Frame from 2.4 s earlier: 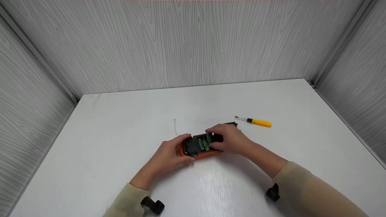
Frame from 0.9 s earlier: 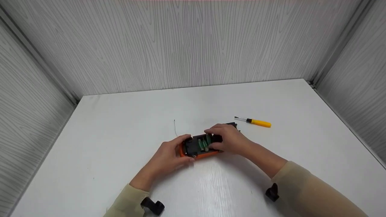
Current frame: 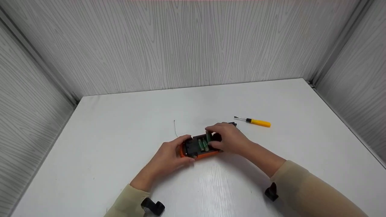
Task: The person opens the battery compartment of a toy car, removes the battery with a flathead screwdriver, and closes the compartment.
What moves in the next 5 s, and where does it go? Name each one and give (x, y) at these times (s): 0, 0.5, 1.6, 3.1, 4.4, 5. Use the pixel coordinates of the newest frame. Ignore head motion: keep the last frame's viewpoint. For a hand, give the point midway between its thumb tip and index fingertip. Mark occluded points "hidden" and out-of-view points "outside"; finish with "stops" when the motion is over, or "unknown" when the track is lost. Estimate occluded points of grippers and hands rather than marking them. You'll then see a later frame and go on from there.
green battery: (209, 137) (208, 136) (210, 130) (250, 131) stops
right hand: (205, 134) (205, 133) (206, 127) (246, 126) stops

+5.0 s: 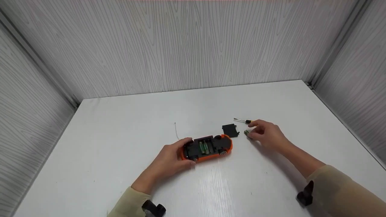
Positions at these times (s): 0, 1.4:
right hand: (246, 129) (215, 136)

